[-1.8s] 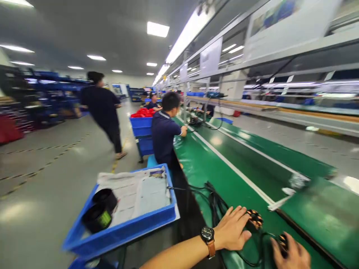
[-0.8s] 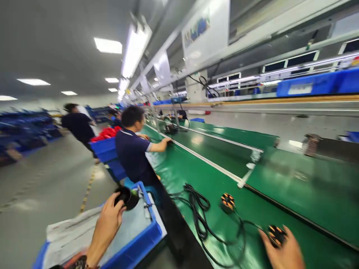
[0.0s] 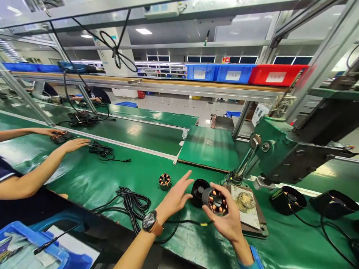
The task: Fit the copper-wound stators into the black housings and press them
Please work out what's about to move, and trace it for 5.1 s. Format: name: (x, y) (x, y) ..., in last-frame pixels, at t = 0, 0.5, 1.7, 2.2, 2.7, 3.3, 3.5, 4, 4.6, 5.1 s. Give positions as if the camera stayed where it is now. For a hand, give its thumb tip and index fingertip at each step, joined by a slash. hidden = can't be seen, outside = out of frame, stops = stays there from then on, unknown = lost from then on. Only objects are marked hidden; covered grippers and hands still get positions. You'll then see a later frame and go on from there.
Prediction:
copper-wound stator with cable: (216, 201) (203, 185) (202, 187) (199, 188) (200, 193) (201, 194) (214, 188) (225, 193) (283, 222) (269, 205)
black round housing: (200, 192) (200, 192) (197, 193) (197, 195) (202, 191) (201, 193) (208, 188) (219, 193) (289, 223) (280, 208)
left hand: (190, 194)/(196, 183) (176, 215)/(172, 223) (202, 208)/(200, 184) (201, 206)/(199, 186) (196, 203)/(194, 184) (124, 217)/(139, 200) (130, 214)/(134, 214) (137, 200)/(147, 192) (194, 182)/(204, 177) (239, 211)/(238, 186)
right hand: (205, 202)/(212, 186) (196, 190)/(199, 176) (196, 195)/(197, 180) (194, 194)/(198, 179) (200, 202)/(204, 180) (196, 197)/(202, 188) (204, 188)/(214, 182) (211, 196)/(223, 182) (271, 222)/(281, 212) (263, 207)/(273, 192)

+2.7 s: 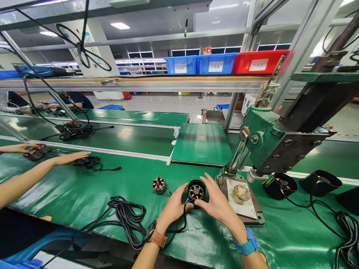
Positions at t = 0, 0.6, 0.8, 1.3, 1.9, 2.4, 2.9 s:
copper-wound stator with cable: (196, 192) (198, 194) (210, 186) (220, 190) (278, 210) (263, 195) (244, 183)
black round housing: (196, 192) (195, 194) (202, 189) (210, 197) (283, 214) (273, 198) (256, 187)
left hand: (193, 203)/(189, 184) (118, 231)/(133, 210) (125, 227)/(129, 226) (131, 211)/(141, 201) (187, 183)/(198, 177) (235, 205)/(233, 180) (255, 199)/(241, 173)
right hand: (197, 202)/(198, 179) (192, 198)/(198, 187) (199, 188)/(208, 179) (205, 198)/(216, 180) (266, 213)/(274, 200) (258, 198)/(265, 182) (271, 194)/(266, 172)

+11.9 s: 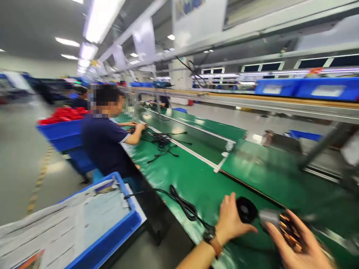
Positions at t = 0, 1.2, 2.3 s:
copper-wound stator with cable: hidden (250, 215) (252, 224)
black round housing: (246, 210) (250, 215) (253, 224)
left hand: (257, 237)/(236, 196) (250, 227)/(241, 205) (240, 234)/(238, 209)

